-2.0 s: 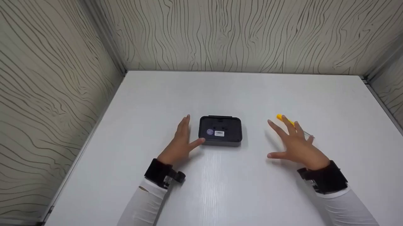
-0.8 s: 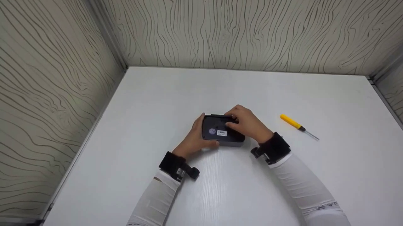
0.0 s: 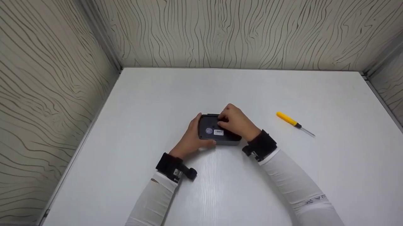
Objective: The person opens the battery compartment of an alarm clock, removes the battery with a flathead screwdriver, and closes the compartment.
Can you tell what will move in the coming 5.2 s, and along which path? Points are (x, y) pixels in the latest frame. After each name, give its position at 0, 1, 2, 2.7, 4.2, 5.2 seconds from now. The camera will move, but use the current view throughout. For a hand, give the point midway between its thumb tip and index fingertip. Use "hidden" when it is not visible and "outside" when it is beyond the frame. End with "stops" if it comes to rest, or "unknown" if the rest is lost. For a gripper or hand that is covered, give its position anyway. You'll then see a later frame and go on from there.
small black battery cover: (219, 120) (219, 121) (219, 121) (220, 121) (223, 117) (244, 102)
right hand: (223, 127) (223, 127) (224, 126) (224, 126) (229, 118) (250, 104)

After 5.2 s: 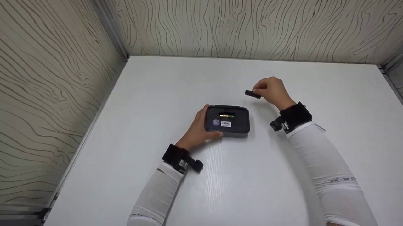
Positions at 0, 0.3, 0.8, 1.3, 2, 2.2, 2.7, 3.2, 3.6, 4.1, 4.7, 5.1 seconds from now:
small black battery cover: (253, 94) (260, 94) (265, 93) stops
right hand: (259, 96) (266, 96) (271, 95) (273, 97) (271, 98) (270, 99) (270, 98) (271, 98) (278, 96) (288, 103) (290, 112) (292, 112)

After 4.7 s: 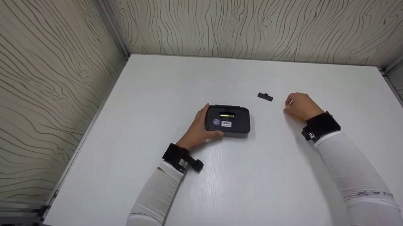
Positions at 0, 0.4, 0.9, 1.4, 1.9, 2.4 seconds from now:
yellow-handled screwdriver: (302, 120) (302, 120) (303, 120) (289, 116) (279, 107) (275, 100)
right hand: (291, 113) (292, 113) (292, 108) (285, 101) (274, 91) (284, 85)

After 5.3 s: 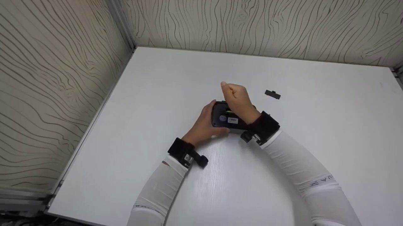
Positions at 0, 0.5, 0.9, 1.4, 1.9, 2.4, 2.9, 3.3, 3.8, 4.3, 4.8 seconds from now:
yellow-handled screwdriver: (235, 97) (225, 96) (224, 94) (234, 93) (230, 94) (237, 101) (242, 102) (240, 103) (236, 97) (241, 100) (246, 103)
right hand: (231, 97) (223, 97) (222, 97) (230, 95) (226, 97) (242, 90) (248, 91) (244, 93) (231, 97) (235, 94) (257, 91)

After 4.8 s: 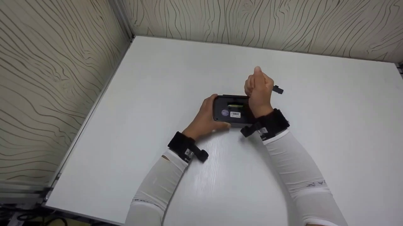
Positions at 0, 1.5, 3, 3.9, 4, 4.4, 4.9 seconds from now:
yellow-handled screwdriver: (249, 97) hidden (250, 100) (244, 95) (243, 94) (240, 92) (252, 97)
right hand: (261, 85) (245, 89) (265, 91) (255, 93) (250, 94) (237, 94) (266, 87)

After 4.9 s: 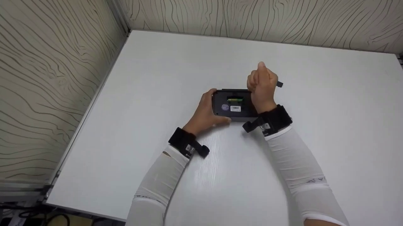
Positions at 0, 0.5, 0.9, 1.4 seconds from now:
yellow-handled screwdriver: (251, 92) (255, 91) (260, 89) (261, 90)
right hand: (265, 81) (273, 80) (282, 79) (285, 82)

